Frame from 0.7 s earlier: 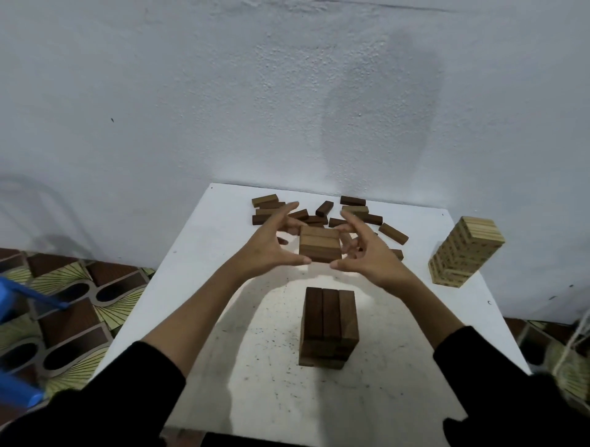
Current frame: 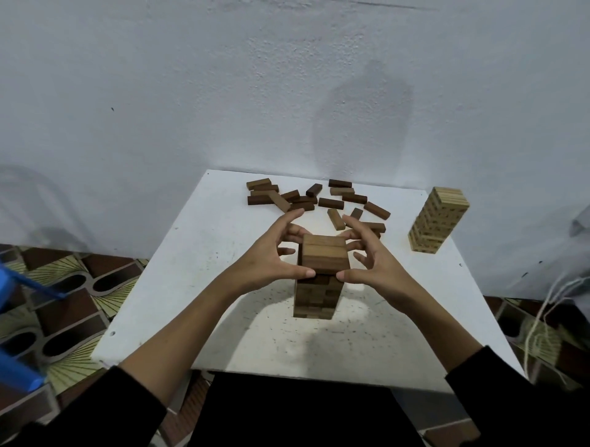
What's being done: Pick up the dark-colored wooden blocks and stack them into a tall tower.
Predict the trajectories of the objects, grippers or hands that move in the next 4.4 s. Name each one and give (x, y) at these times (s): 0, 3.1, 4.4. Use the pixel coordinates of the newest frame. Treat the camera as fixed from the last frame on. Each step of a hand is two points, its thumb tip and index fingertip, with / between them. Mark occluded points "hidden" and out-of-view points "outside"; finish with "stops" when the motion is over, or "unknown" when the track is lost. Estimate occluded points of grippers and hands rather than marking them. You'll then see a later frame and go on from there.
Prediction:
left hand: (315, 275)/(306, 213) (294, 248)/(307, 249) (318, 286)/(302, 217)
right hand: (334, 277)/(336, 217) (355, 247)/(329, 236) (323, 285)/(333, 220)

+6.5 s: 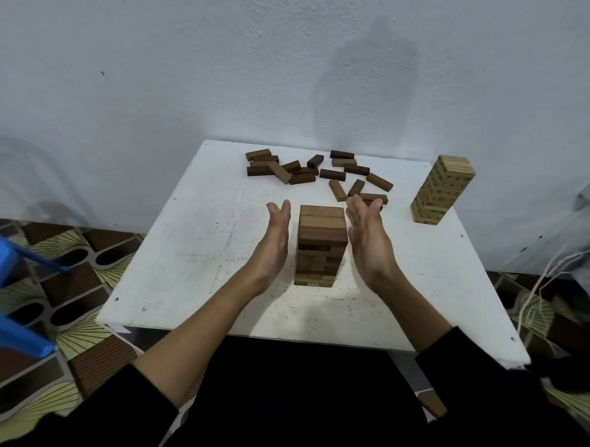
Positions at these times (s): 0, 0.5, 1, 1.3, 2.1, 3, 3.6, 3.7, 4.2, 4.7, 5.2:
light brown wooden block: (337, 190) (337, 190) (337, 190) (328, 192) (303, 200) (302, 207) (302, 208) (302, 208) (303, 198) (312, 164) (311, 211)
brown wooden block: (356, 188) (356, 188) (346, 190) (336, 191) (312, 197) (312, 204) (312, 206) (312, 206) (313, 197) (327, 164) (328, 212)
reddish brown wooden block: (374, 197) (370, 198) (368, 198) (367, 198) (320, 201) (321, 205) (322, 206) (322, 206) (323, 196) (343, 164) (343, 212)
left hand: (282, 196)/(288, 197) (284, 203)/(288, 203) (327, 203)/(328, 188) (337, 209)/(344, 186) (319, 213)/(310, 186) (309, 220)/(306, 181) (311, 222)/(306, 182) (311, 222)/(306, 182) (314, 213)/(307, 170) (324, 185)/(316, 121) (325, 233)/(319, 163)
right hand: (370, 197)/(350, 191) (372, 208)/(360, 194) (361, 193)/(347, 194) (378, 195)/(363, 191) (323, 198)/(323, 197) (313, 219)/(316, 182) (311, 222)/(317, 185) (311, 222)/(317, 184) (315, 211)/(318, 174) (328, 186)/(333, 128) (329, 234)/(332, 175)

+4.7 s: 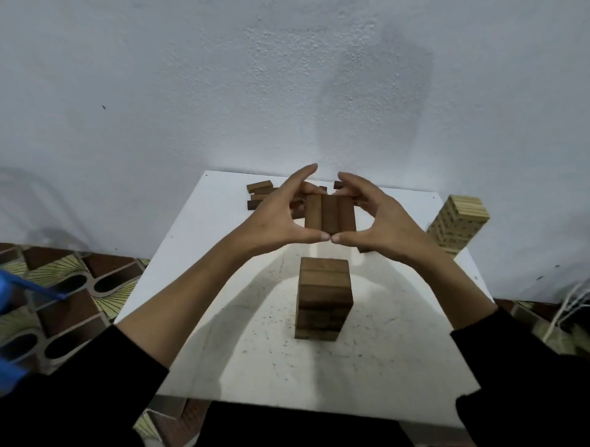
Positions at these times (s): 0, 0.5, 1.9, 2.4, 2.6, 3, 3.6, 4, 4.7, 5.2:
light brown wooden block: (313, 213) (313, 265) (314, 270) (314, 270) (312, 272) (309, 272) stops
brown wooden block: (330, 215) (331, 267) (331, 272) (331, 272) (329, 273) (327, 274) stops
reddish brown wooden block: (347, 215) (348, 269) (349, 276) (349, 276) (347, 277) stops
left hand: (326, 238)/(317, 167) (328, 292)/(322, 214) (320, 288)/(289, 252) unknown
right hand: (331, 240)/(336, 176) (332, 293)/(335, 227) (378, 245)/(358, 232) (379, 268)/(351, 247) (379, 269)/(349, 245) (371, 268)/(347, 247) (327, 311)/(351, 232) (325, 305)/(350, 226) (372, 258)/(352, 239) (369, 264)/(345, 245)

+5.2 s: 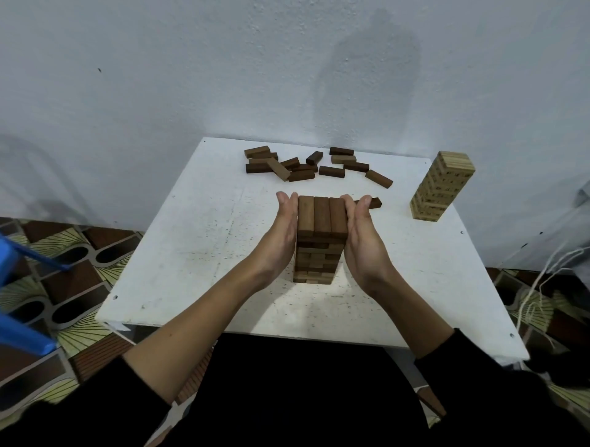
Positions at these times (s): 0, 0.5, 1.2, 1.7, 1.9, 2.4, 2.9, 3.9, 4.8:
dark brown wooden block: (370, 203) (370, 203) (357, 204) (320, 191) (320, 191) (318, 198) (316, 202) stops
dark brown wooden block: (301, 175) (301, 175) (301, 175) (305, 171) (308, 174) (310, 192) (309, 204) (314, 207) (317, 207)
dark brown wooden block: (332, 171) (332, 171) (332, 171) (329, 168) (332, 170) (327, 190) (318, 189) stops
right hand: (361, 198)/(339, 192) (367, 193)/(346, 190) (361, 210)/(354, 198) (343, 179)/(325, 171) (341, 178)/(328, 172) (327, 189)/(330, 180) (314, 211)/(316, 176) (319, 215)/(328, 181) (321, 214)/(329, 180)

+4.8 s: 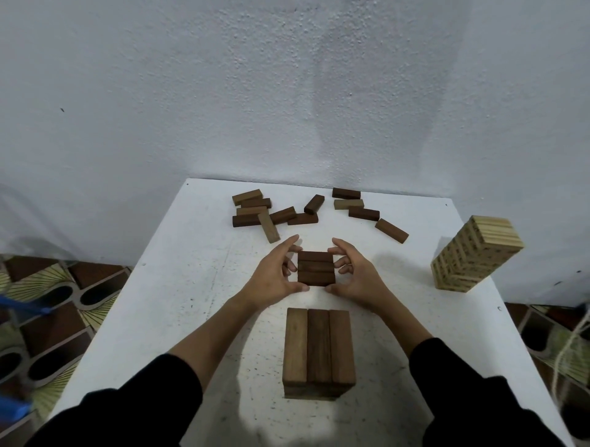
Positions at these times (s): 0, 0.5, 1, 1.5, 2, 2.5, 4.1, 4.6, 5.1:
dark brown wooden block: (315, 266) (316, 267) (317, 262) (325, 259) (325, 322) (323, 326) (326, 324) (324, 327) (322, 330)
dark brown wooden block: (316, 277) (316, 278) (317, 274) (326, 281) (324, 348) (324, 351) (327, 346) (324, 346) (321, 347)
dark brown wooden block: (315, 256) (316, 257) (316, 252) (324, 247) (325, 310) (321, 313) (324, 309) (322, 311) (320, 313)
left hand: (312, 285)/(301, 236) (312, 286)/(300, 236) (311, 279)/(300, 229) (312, 297)/(291, 212) (309, 374)/(294, 265) (310, 384)/(294, 271) unknown
right hand: (321, 285)/(331, 239) (322, 286)/(331, 239) (322, 282)/(330, 236) (340, 302)/(349, 222) (343, 378)/(345, 284) (333, 390)/(343, 279) (391, 350)/(353, 287) unknown

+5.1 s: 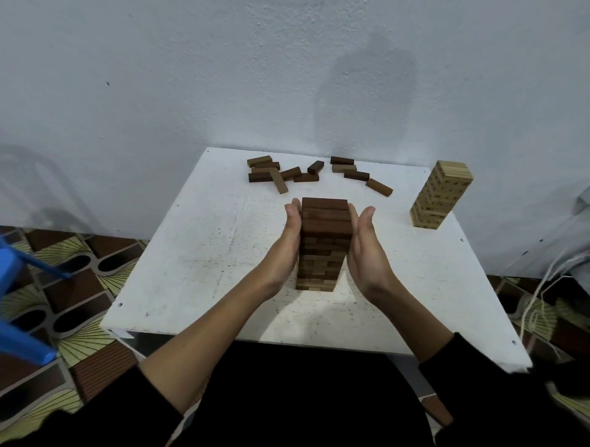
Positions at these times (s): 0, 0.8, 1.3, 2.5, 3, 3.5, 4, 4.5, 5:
left hand: (299, 199)/(304, 195) (320, 248)/(302, 182) (322, 249)/(302, 181) (299, 196)/(302, 194) unknown
right hand: (366, 207)/(334, 192) (322, 248)/(344, 179) (323, 248)/(346, 179) (372, 204)/(347, 193) unknown

